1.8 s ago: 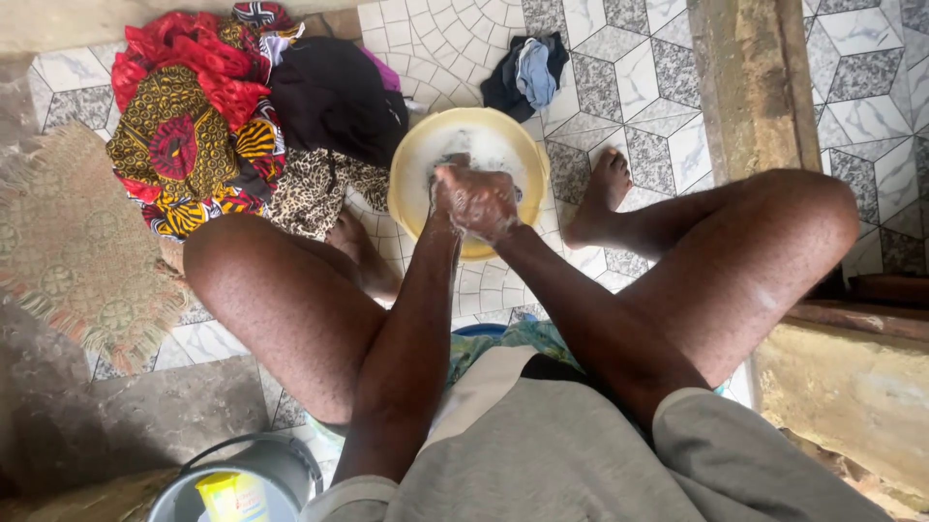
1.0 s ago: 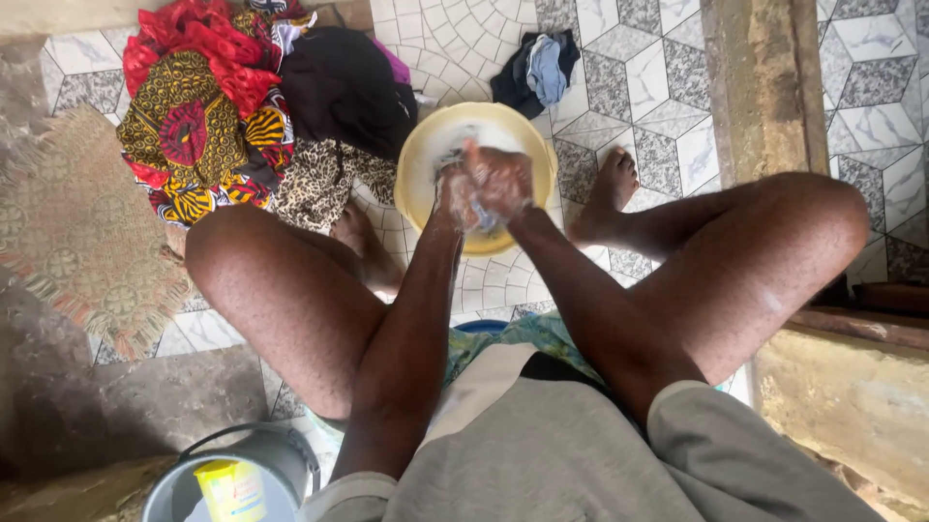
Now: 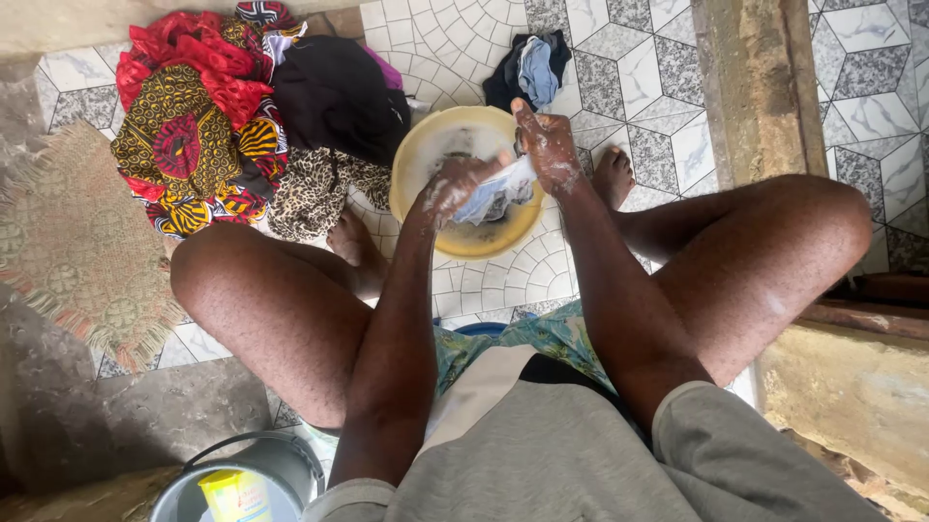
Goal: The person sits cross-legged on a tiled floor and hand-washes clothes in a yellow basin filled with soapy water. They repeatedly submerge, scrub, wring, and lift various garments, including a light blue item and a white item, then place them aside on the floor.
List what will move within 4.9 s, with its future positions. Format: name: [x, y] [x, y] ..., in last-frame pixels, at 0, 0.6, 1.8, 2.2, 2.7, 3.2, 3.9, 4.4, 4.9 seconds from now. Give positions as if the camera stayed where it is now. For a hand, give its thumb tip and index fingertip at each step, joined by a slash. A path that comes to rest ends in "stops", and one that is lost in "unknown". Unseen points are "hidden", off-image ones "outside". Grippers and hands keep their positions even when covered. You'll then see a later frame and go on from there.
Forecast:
light blue and white garment: [493, 191] [486, 199] [488, 194] [485, 201] [480, 175] [472, 177] [474, 207] [475, 224] [490, 201]
left hand: [491, 165]/[487, 177] [475, 153]/[483, 156] [458, 157]/[460, 157] [475, 155]/[479, 178] [453, 154]/[450, 177] [425, 139]/[428, 152] [468, 178]/[474, 190] [476, 177]/[483, 185] [470, 141]/[484, 153]
right hand: [517, 103]/[526, 141] [517, 128]/[517, 163] [489, 169]/[482, 170] [495, 176]/[486, 172] [537, 136]/[531, 142] [513, 164]/[521, 169] [433, 205]/[434, 205] [459, 183]/[454, 188] [492, 158]/[492, 167]

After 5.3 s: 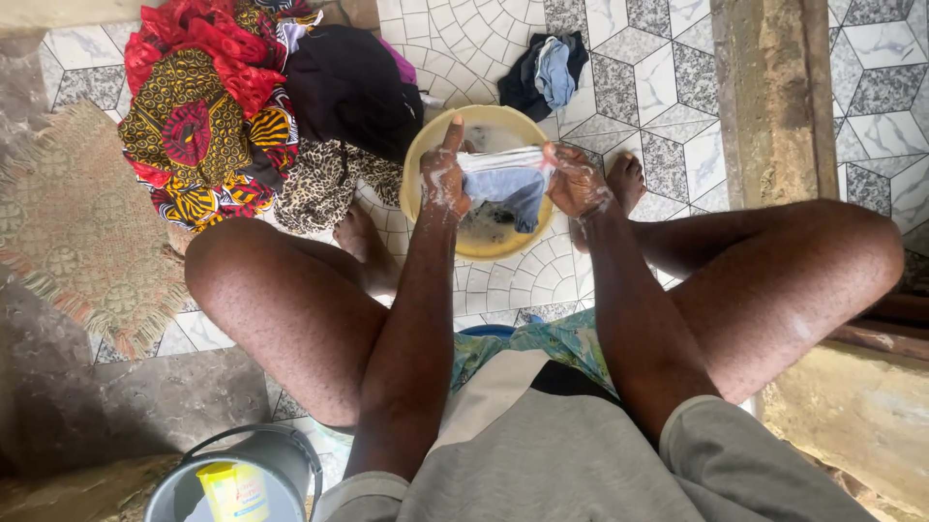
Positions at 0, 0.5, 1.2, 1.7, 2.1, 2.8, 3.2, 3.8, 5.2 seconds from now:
light blue and white garment: [504, 183] [490, 233] [500, 228] [497, 213] [505, 194] [510, 204] [519, 189] [501, 203] [517, 192]
left hand: [455, 122]/[469, 139] [485, 157]/[491, 173] [487, 155]/[492, 167] [490, 153]/[495, 164] [490, 155]/[494, 164] [490, 153]/[494, 159] [489, 151]/[492, 155] stops
right hand: [545, 154]/[535, 153] [479, 175]/[463, 183] [480, 149]/[466, 162] [464, 180]/[462, 156] [475, 168]/[477, 164] [465, 178]/[469, 150] [470, 171]/[468, 143] [496, 156]/[484, 134] [463, 161]/[474, 158]

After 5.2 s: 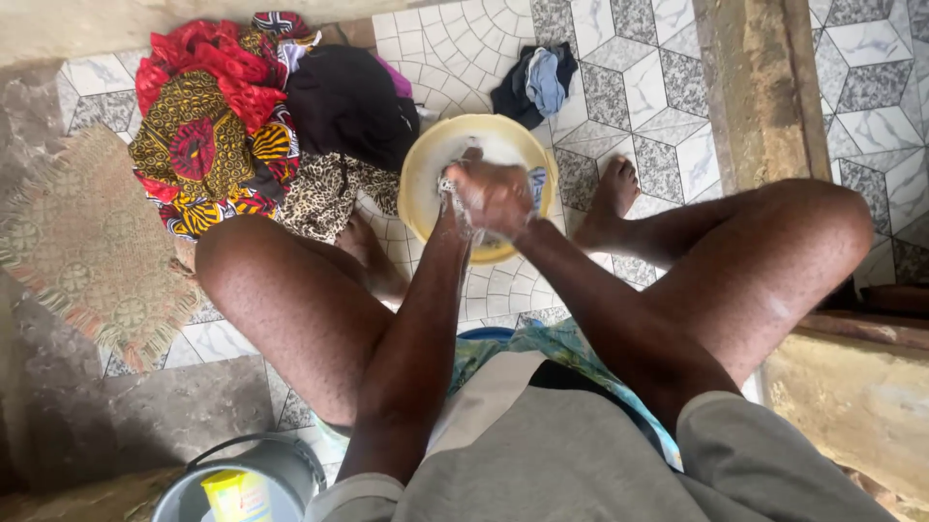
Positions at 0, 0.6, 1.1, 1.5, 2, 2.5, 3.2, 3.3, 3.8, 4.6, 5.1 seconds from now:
light blue and white garment: [508, 194] [502, 167] [501, 167] [483, 152] [494, 169] [490, 210] [492, 212] [466, 206] [482, 212] [500, 189] [495, 183]
left hand: [479, 160]/[483, 157] [451, 129]/[464, 134] [479, 136]/[478, 139] [423, 112]/[434, 120] [450, 124]/[461, 129] [466, 155]/[475, 161] [466, 151]/[474, 155] [467, 150]/[474, 154] [467, 152]/[474, 155] [496, 159]/[497, 162] [479, 137]/[481, 137]
right hand: [454, 165]/[465, 163] [549, 90]/[558, 132] [532, 114]/[532, 137] [552, 142]/[541, 132] [540, 121]/[534, 112] [476, 171]/[469, 161] [473, 149]/[468, 156] [467, 165]/[452, 168] [468, 159]/[443, 170] [555, 92]/[551, 134] [525, 144]/[516, 169]

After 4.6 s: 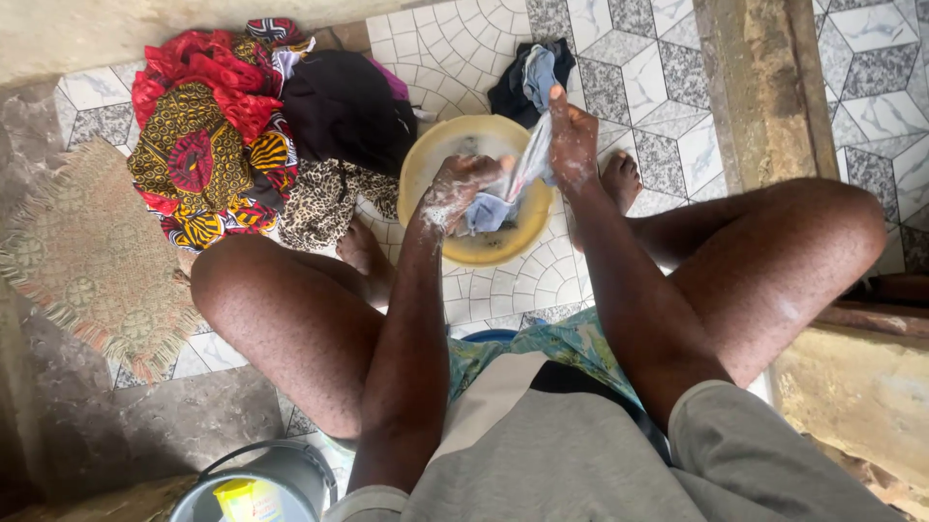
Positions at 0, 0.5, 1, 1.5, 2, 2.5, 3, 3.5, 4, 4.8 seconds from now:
light blue and white garment: [504, 193] [498, 186] [497, 175] [501, 176] [491, 208] [469, 200] [467, 190] [481, 183] [462, 197] [490, 172]
left hand: [499, 163]/[500, 165] [480, 143]/[483, 142] [463, 139]/[466, 134] [476, 151]/[483, 153] [471, 168]/[487, 163] [459, 170]/[475, 160] [461, 172]/[474, 160] [467, 173]/[477, 160] [472, 169]/[479, 156] [456, 142]/[467, 121]
right hand: [557, 92]/[553, 135] [527, 144]/[519, 169] [524, 143]/[499, 152] [516, 133]/[505, 140] [468, 163]/[477, 166] [461, 199]/[459, 187] [468, 177]/[463, 166] [466, 165]/[473, 165] [474, 171]/[469, 163] [509, 142]/[508, 154]

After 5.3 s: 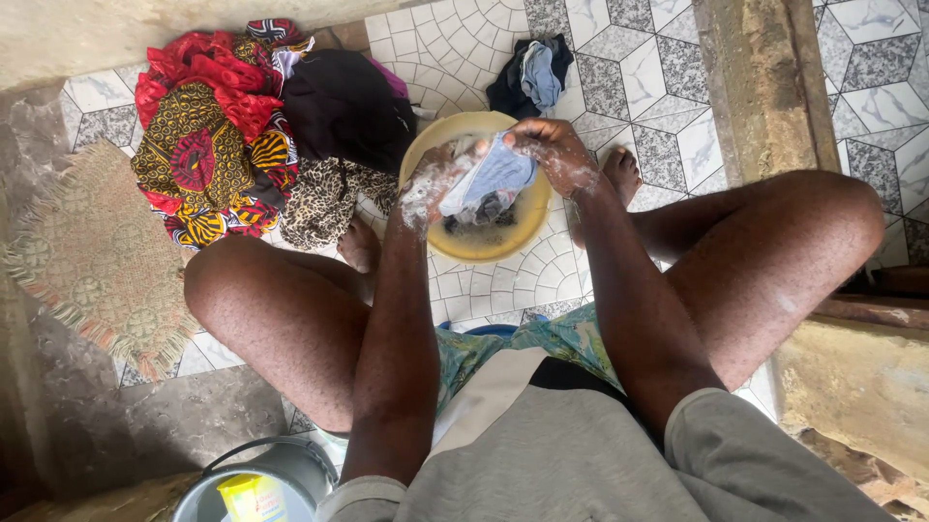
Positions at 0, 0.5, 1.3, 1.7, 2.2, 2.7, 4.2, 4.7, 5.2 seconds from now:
light blue and white garment: [491, 175] [494, 176] [469, 173] [487, 176] [475, 209] [468, 196] [464, 178] [477, 180] [461, 183]
left hand: [483, 159]/[482, 157] [488, 177]/[489, 177] [443, 144]/[459, 131] [444, 147]/[453, 147] [468, 180]/[480, 177] [463, 170]/[475, 165] [459, 164]/[473, 155] stops
right hand: [510, 143]/[506, 142] [505, 135]/[504, 135] [524, 180]/[499, 169] [524, 135]/[511, 153] [467, 187]/[475, 193] [467, 184]/[469, 188] [470, 181]/[466, 187] [475, 177]/[477, 179] [466, 193]/[469, 191]

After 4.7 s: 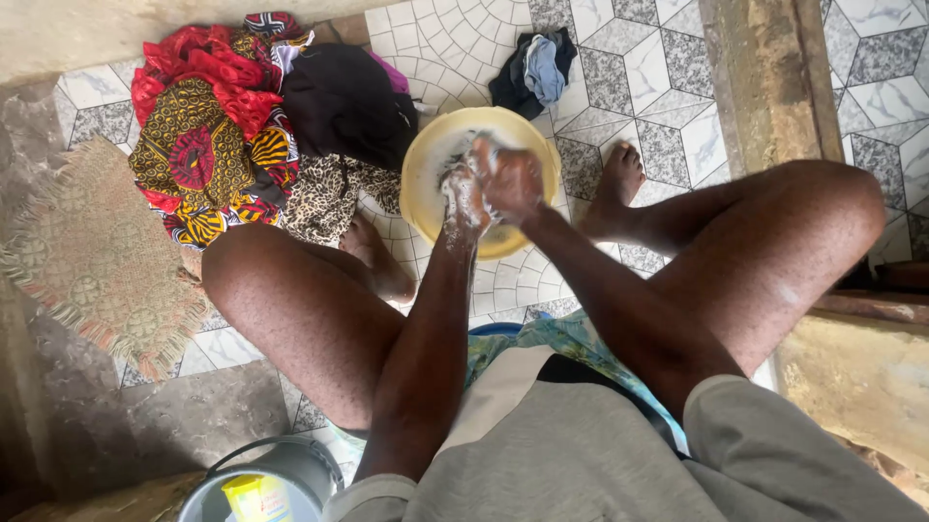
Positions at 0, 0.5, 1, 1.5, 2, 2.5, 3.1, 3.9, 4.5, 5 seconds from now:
light blue and white garment: [483, 174] [467, 177] [486, 176] [506, 157] [515, 146] [494, 168] [501, 163] [500, 189] [489, 187] [477, 185]
left hand: [466, 159]/[481, 149] [464, 161]/[479, 151] [464, 152]/[480, 141] [430, 149]/[457, 124] [433, 132]/[449, 132] [453, 135]/[465, 141] [470, 157]/[476, 143] [463, 165]/[462, 143] [460, 175]/[459, 162] [464, 205]/[465, 205]
right hand: [482, 171]/[484, 173] [473, 187]/[475, 185] [486, 171]/[493, 173] [564, 120]/[555, 111] [588, 100]/[573, 99] [521, 144]/[512, 139] [534, 121]/[517, 129] [523, 136]/[512, 149] [509, 154]/[507, 162] [484, 159]/[491, 160]

